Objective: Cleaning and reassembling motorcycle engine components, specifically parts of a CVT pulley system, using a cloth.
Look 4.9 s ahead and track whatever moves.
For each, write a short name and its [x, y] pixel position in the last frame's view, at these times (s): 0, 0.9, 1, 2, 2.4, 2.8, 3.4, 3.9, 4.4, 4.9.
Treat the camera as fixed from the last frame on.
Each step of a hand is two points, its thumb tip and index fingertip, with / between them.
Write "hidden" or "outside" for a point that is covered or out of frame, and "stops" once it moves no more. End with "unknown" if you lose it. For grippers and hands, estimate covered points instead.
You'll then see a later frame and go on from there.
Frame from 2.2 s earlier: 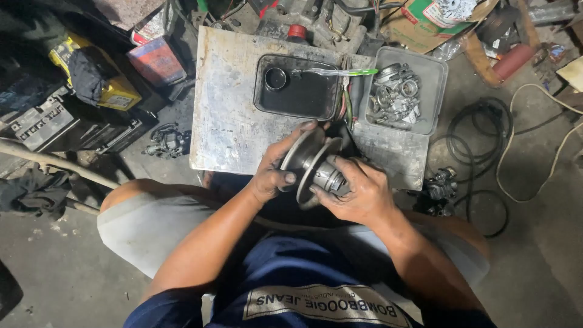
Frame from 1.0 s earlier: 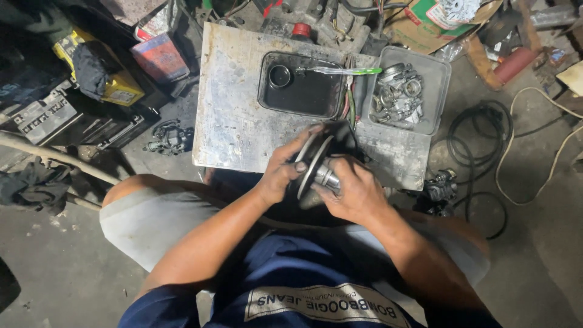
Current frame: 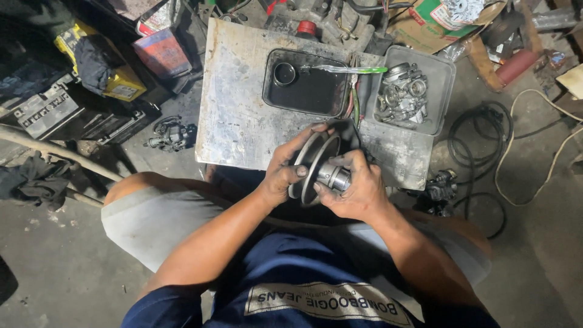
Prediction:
metal CVT pulley assembly: [317, 169] [314, 168] [313, 167] [313, 168] [321, 168] [315, 166] [312, 170] [310, 173] [315, 161] [303, 142]
left hand: [307, 174]/[328, 124] [305, 167]/[324, 126] [305, 163]/[324, 126] [301, 162]/[318, 123] [309, 169]/[317, 118] [303, 162]/[311, 117] [305, 160]/[319, 126] [304, 155]/[324, 135] [290, 130]/[305, 123] [286, 146]/[285, 120]
right hand: [318, 187]/[339, 166] [319, 185]/[335, 165] [318, 183]/[334, 165] [318, 185]/[332, 165] [331, 182]/[347, 159] [327, 180]/[344, 156] [317, 187]/[328, 165] [314, 187]/[326, 165] [318, 173]/[332, 147] [305, 161]/[317, 135]

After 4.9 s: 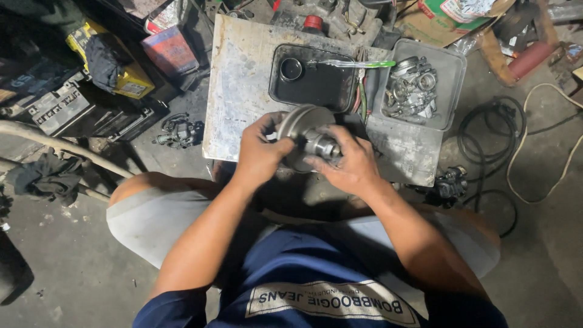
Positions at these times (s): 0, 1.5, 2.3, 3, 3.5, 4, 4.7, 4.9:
metal CVT pulley assembly: [308, 138] [309, 151] [313, 141] stops
green and clear toothbrush: [354, 64] [354, 64] [354, 64] [354, 64] [354, 64] [342, 65] [334, 64] [334, 65]
left hand: [290, 142]/[289, 117] [288, 144]/[292, 138] [302, 134]/[289, 127] [301, 138]/[285, 124] [296, 129]/[287, 92] [291, 80]/[284, 75] [288, 63]/[290, 65] [292, 58]/[292, 59]
right hand: [310, 157]/[322, 130] [335, 163]/[336, 141] [317, 152]/[324, 136] [316, 156]/[324, 131] [361, 112]/[369, 109] [350, 60]/[354, 74] [340, 75]/[346, 58] [346, 74]/[350, 64]

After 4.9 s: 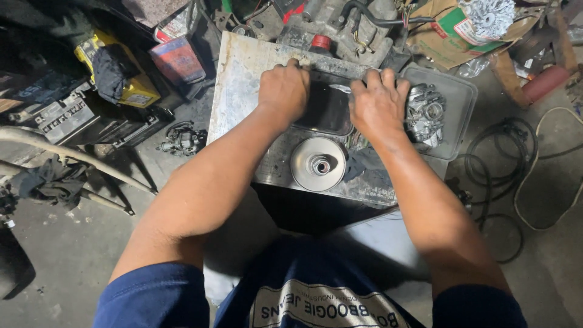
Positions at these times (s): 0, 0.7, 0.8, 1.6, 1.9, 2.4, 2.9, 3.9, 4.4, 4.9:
flanged metal sleeve: hidden [320, 66] [321, 67] [330, 76] [333, 86] [338, 86] [343, 67] [338, 72] [341, 71] [343, 72]
green and clear toothbrush: [343, 88] [377, 100] [378, 101] [369, 92] [368, 91] [367, 88] [383, 82] [358, 68] [361, 68] [367, 70]
left hand: [301, 81]/[301, 81] [316, 92]/[309, 52] [313, 91]/[317, 34] [333, 101]/[331, 50] [338, 102]/[333, 67] [335, 105]/[333, 70] [349, 94]/[337, 61] [333, 98]/[336, 59] [332, 95]/[327, 62] [343, 89]/[335, 62]
right hand: [354, 100]/[359, 91] [384, 108]/[387, 95] [388, 111]/[388, 99] [385, 97]/[378, 88] [381, 91]/[381, 91] [373, 88]/[375, 89] [392, 81]/[392, 80] [338, 85]/[349, 66] [344, 83]/[361, 64] [368, 74]/[364, 65]

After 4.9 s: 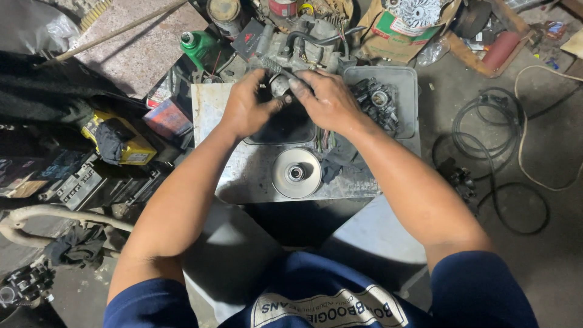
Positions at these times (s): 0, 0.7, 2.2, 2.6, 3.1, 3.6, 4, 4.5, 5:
green and clear toothbrush: [294, 78] [293, 92] [289, 100] [295, 91] [304, 75] [304, 89] [310, 90] [309, 72] [296, 81]
left hand: [286, 100]/[272, 80] [284, 102]/[264, 78] [278, 113]/[263, 78] [279, 105]/[264, 79] [283, 105]/[267, 83] [284, 99]/[263, 81] [289, 105]/[274, 84] [292, 107]/[278, 69] [287, 99]/[270, 69]
right hand: [294, 81]/[293, 75] [299, 90]/[292, 89] [292, 102]/[290, 97] [299, 89]/[296, 87] [306, 72]/[301, 72] [305, 89]/[307, 85] [301, 70]/[305, 85] [276, 94]/[297, 79] [300, 80]/[306, 94]

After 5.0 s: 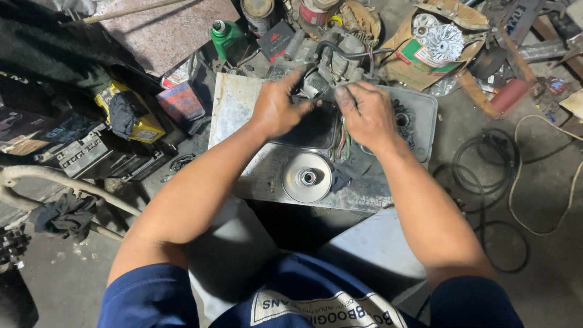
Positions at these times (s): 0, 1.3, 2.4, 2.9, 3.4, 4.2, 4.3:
green and clear toothbrush: [335, 89] [339, 86] [346, 87] [339, 93] [330, 100] stops
left hand: [319, 105]/[308, 73] [314, 100]/[304, 68] [326, 112]/[315, 74] [316, 112]/[313, 78] [318, 108]/[312, 69] [325, 102]/[315, 54] [327, 100]/[315, 50]
right hand: [341, 89]/[341, 103] [345, 77]/[337, 100] [325, 85]/[327, 88] [324, 100]/[332, 94] [332, 98]/[336, 108] [331, 97]/[341, 102] [331, 100]/[337, 102]

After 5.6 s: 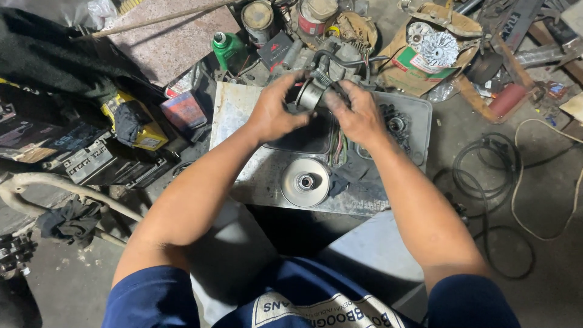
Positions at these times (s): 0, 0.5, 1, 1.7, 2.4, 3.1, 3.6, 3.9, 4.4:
flanged metal sleeve: [309, 95] [307, 92] [308, 95] [305, 90] [291, 92] [296, 96] [303, 110] [300, 106] [300, 99]
green and clear toothbrush: [339, 93] [325, 103] [339, 91] [337, 87] [317, 131] [346, 103] [332, 107] stops
left hand: [313, 117]/[308, 72] [304, 115]/[305, 70] [305, 118]/[309, 75] [310, 109]/[299, 65] [303, 111]/[291, 74] [304, 115]/[295, 82] [308, 108]/[311, 106] [307, 111]/[308, 94] [309, 113]/[309, 82]
right hand: [328, 94]/[333, 94] [323, 99]/[332, 106] [339, 90]/[346, 98] [342, 86]/[349, 88] [320, 137]/[316, 123] [350, 110]/[348, 97] [339, 113]/[337, 108] [335, 118]/[338, 116] [336, 121]/[339, 117]

